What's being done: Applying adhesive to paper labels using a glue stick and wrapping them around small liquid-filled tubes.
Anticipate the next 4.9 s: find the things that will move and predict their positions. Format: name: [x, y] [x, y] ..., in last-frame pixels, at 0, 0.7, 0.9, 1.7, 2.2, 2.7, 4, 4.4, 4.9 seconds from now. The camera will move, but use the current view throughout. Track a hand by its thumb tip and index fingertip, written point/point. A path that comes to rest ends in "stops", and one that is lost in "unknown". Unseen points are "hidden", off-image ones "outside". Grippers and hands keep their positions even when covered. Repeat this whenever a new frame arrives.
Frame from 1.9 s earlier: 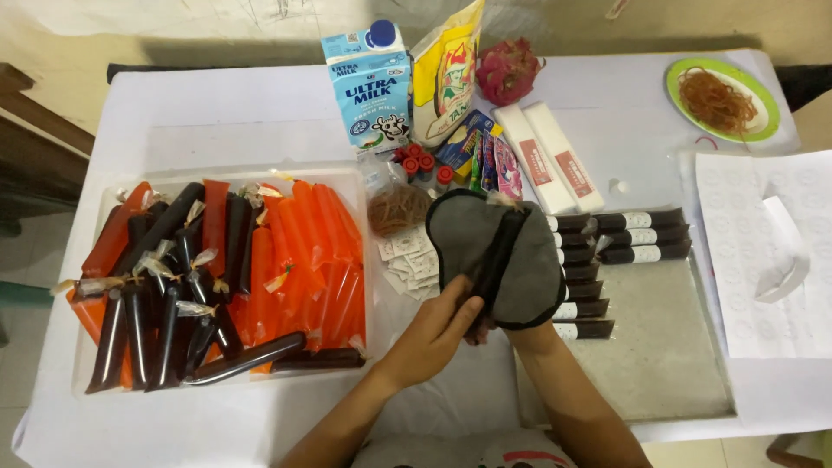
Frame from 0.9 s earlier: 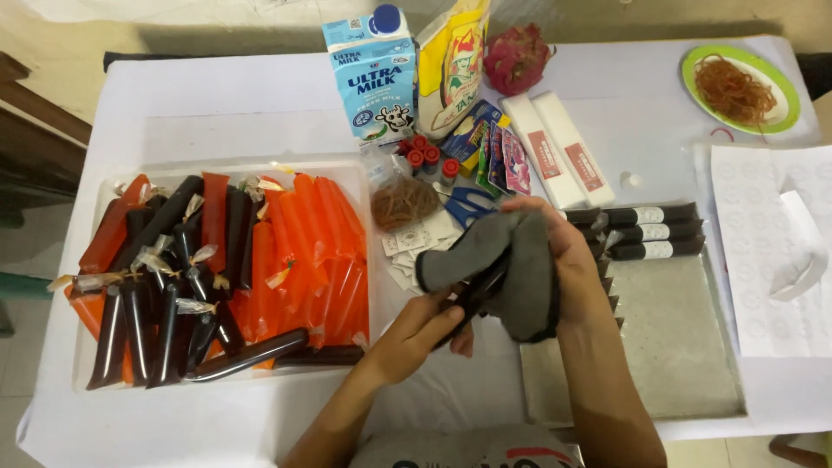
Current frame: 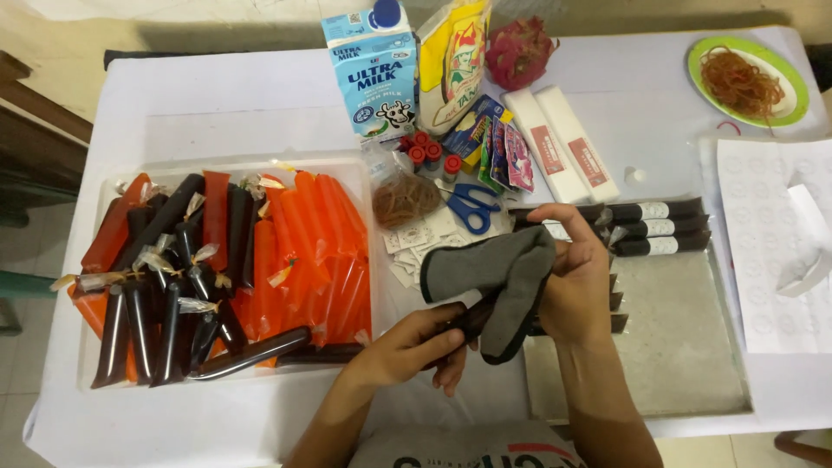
dark brown liquid-filled tube: [468, 324] [453, 333] [459, 343] [475, 313] [506, 295] [506, 261] [444, 285] [425, 277] [368, 286]
gray and yellow cloth: [501, 279] [527, 283] [494, 301] [483, 295] [494, 302] [495, 319] [503, 345] [488, 356] [482, 375]
left hand: [461, 335]/[466, 350] [444, 333]/[461, 357] [446, 346]/[467, 368] [465, 325]/[483, 346] [476, 344]/[483, 359] [465, 403]/[444, 416] [427, 265]/[460, 264] [428, 277]/[452, 249] [327, 269]/[375, 270]
right hand: [532, 230]/[528, 224] [535, 248]/[525, 213] [502, 285]/[526, 225] [500, 288]/[496, 301] [508, 307]/[493, 298] [516, 298]/[502, 301] [491, 327]/[457, 305] [468, 345]/[443, 305] [484, 358]/[467, 369]

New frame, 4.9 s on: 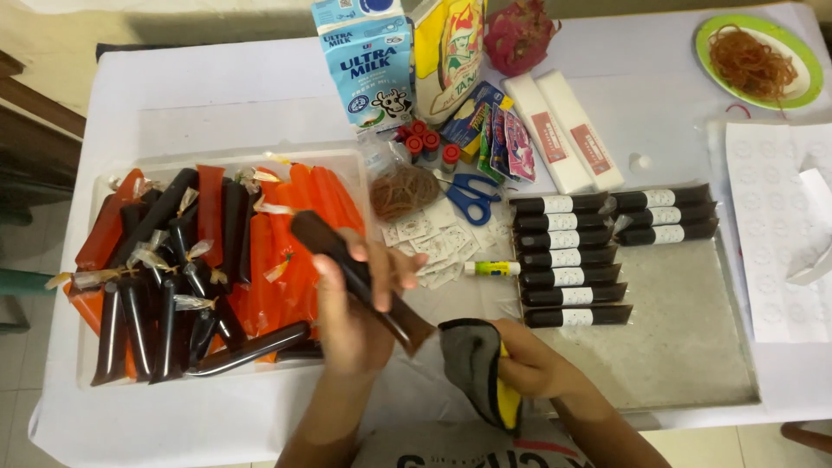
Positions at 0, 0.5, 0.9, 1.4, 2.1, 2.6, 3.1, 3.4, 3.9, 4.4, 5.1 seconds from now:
dark brown liquid-filled tube: [361, 281] [326, 276] [344, 280] [362, 282] [374, 281] [413, 262] [439, 280] [421, 277] [421, 284] [433, 287] [420, 284]
gray and yellow cloth: [481, 371] [432, 347] [461, 338] stops
glue stick: [491, 269] [491, 269] [489, 269] [499, 224] [468, 221] [506, 221] [506, 232] [521, 221] [507, 222] [511, 235] [514, 265]
small white paper label: hidden hidden hidden hidden hidden [480, 264] [480, 295] [475, 278] [467, 267] [484, 286] [463, 259]
left hand: [319, 264]/[368, 265] [288, 252]/[326, 254] [335, 248]/[351, 252] [358, 250]/[371, 258] [377, 248]/[390, 259] [456, 266]/[431, 260] [470, 277]/[459, 281] [455, 268]/[434, 275] [464, 264]/[442, 278] [485, 283]/[490, 267] [456, 259]/[458, 250]
right hand: [485, 352]/[467, 363] [452, 382]/[418, 328] [490, 277]/[485, 259] [507, 233]/[514, 216] [469, 234]/[468, 240] [501, 263]/[508, 262] [489, 283]/[489, 272] [494, 281]/[500, 264] [479, 276]/[485, 267] [504, 293]/[510, 288] [505, 285]/[501, 252]

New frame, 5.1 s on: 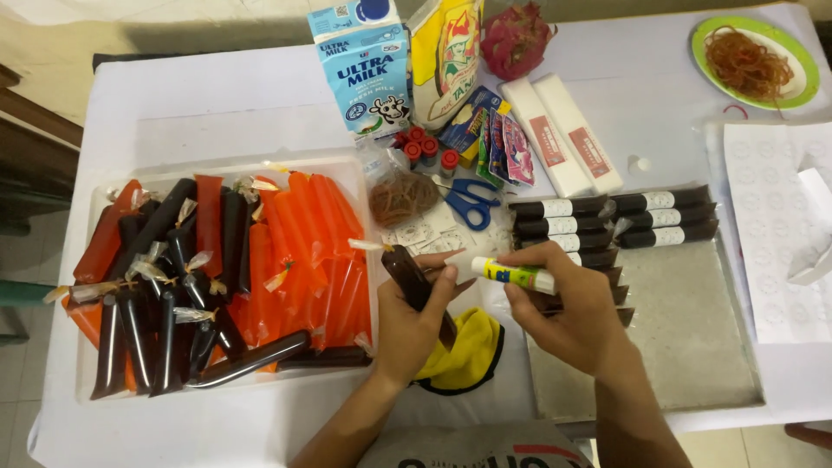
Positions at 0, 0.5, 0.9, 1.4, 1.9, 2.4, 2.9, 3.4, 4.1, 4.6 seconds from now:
glue stick: [512, 274] [507, 282] [495, 290] [519, 277] [517, 280] [519, 274] [508, 284] [510, 277] [489, 290] [485, 293]
left hand: [455, 267]/[457, 257] [474, 280]/[473, 253] [468, 285]/[474, 245] [469, 284]/[478, 250] [467, 284]/[478, 253] [466, 287]/[472, 266] [462, 282]/[460, 241] [463, 286]/[464, 243] [466, 288]/[462, 237] [465, 287]/[462, 232]
right hand: [504, 291]/[500, 259] [484, 284]/[494, 267] [478, 290]/[482, 275] [498, 273]/[508, 257] [493, 281]/[505, 263] [498, 275]/[506, 259] [484, 281]/[490, 262] [485, 275]/[489, 257] [465, 294]/[469, 271] [462, 296]/[468, 271]

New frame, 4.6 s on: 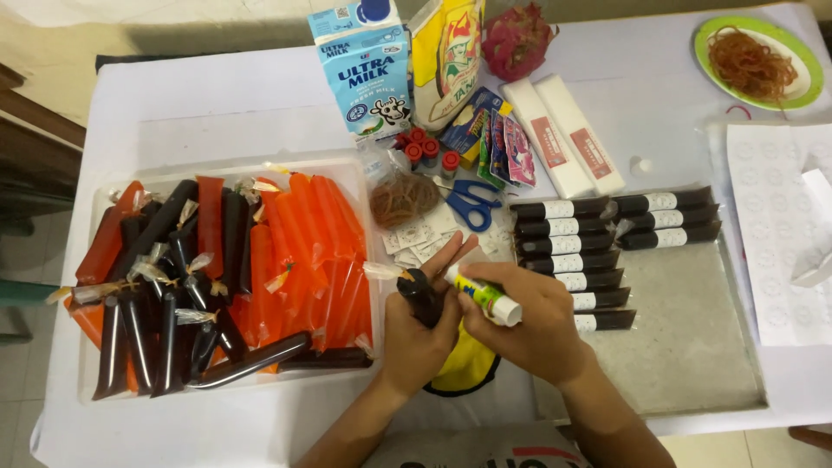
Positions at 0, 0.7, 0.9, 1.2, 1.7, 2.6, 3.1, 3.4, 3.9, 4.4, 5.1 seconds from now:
glue stick: [484, 295] [502, 283] [493, 293] [492, 298] [497, 295] [513, 284] [513, 288] [521, 281] [515, 280] [497, 288] [485, 299]
left hand: [464, 288]/[461, 234] [460, 299]/[443, 227] [460, 300]/[443, 228] [459, 300]/[439, 228] [452, 299]/[444, 226] [451, 292]/[451, 227] [448, 292]/[453, 227] [449, 294]/[455, 229] [467, 293]/[467, 236] stops
right hand: [462, 298]/[467, 273] [479, 284]/[483, 265] [471, 297]/[474, 278] [467, 302]/[470, 280] [473, 297]/[479, 275] [492, 278]/[495, 262] [489, 284]/[494, 264] [500, 277]/[505, 261] [494, 277]/[497, 259] [475, 286]/[483, 266] [464, 301]/[469, 278]

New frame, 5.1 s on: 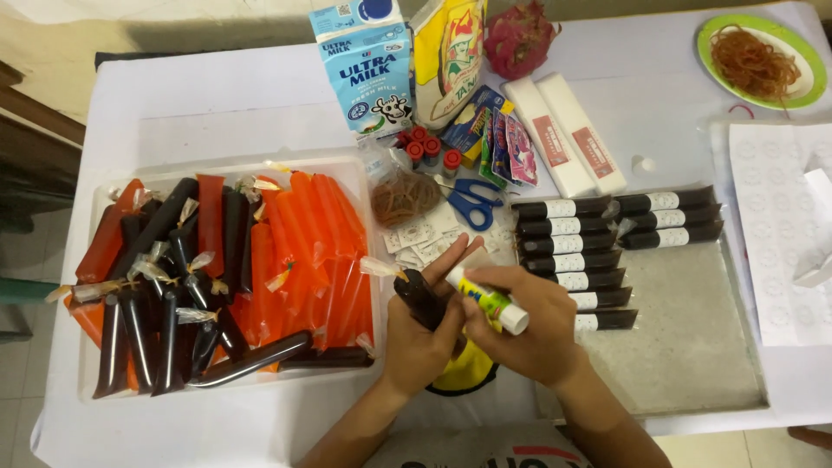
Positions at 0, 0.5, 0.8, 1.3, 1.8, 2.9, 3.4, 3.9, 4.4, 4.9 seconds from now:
dark brown liquid-filled tube: [425, 306] [425, 307] [422, 305] [422, 306] [425, 305] [424, 307] [425, 308] [432, 315] stops
glue stick: [487, 299] [519, 275] [496, 298] [524, 278] [488, 302] [536, 274] [555, 255] [525, 254] [531, 255] [569, 225]
small white paper label: [472, 264] [472, 272] [467, 268] [467, 270] [472, 264] [463, 267] [467, 265] [475, 266] [479, 263] [513, 254]
left hand: [469, 292]/[468, 236] [467, 294]/[466, 240] [460, 290]/[462, 237] [463, 294]/[465, 239] [469, 293]/[471, 241] [460, 290]/[455, 233] [462, 291]/[458, 231] [468, 309]/[435, 219] [472, 330]/[429, 222] [468, 315]/[459, 233]
right hand: [466, 301]/[472, 278] [497, 269]/[503, 251] [473, 299]/[477, 279] [501, 272]/[508, 254] [466, 306]/[472, 282] [514, 269]/[519, 253] [538, 255]/[552, 236] [466, 281]/[485, 257] [473, 273]/[488, 260] [542, 251]/[543, 259]

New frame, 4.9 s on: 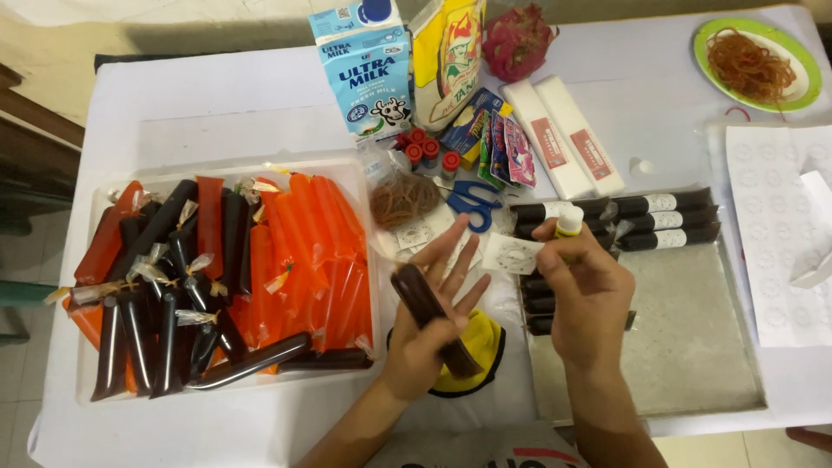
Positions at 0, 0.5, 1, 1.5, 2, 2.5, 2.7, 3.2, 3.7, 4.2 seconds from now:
dark brown liquid-filled tube: [433, 319] [442, 290] [448, 278] [456, 282] [462, 283] [468, 289] [471, 289] [475, 287] [460, 285] [457, 285]
glue stick: [568, 226] [561, 228] [515, 251] [512, 247] [513, 247] [517, 246] [521, 245] [525, 251] [508, 261] [508, 260]
small white paper label: [512, 255] [516, 264] [468, 299] [469, 288] [469, 292] [472, 298] [475, 302] [478, 305] [471, 298] [466, 296]
left hand: [467, 316]/[458, 234] [420, 256]/[458, 256] [392, 268]/[478, 249] [452, 272]/[474, 252] [450, 276]/[482, 259] [458, 280]/[483, 262] [461, 283]/[483, 256] [472, 290]/[476, 255] [451, 289]/[460, 264] [447, 291]/[456, 260]
right hand: [541, 252]/[542, 260] [546, 256]/[544, 263] [491, 287]/[488, 289] [486, 280]/[488, 280] [486, 281]/[485, 284] [488, 281]/[486, 283] [486, 281]/[485, 277] [482, 295]/[490, 268] [458, 305]/[471, 281] [454, 320]/[469, 273]

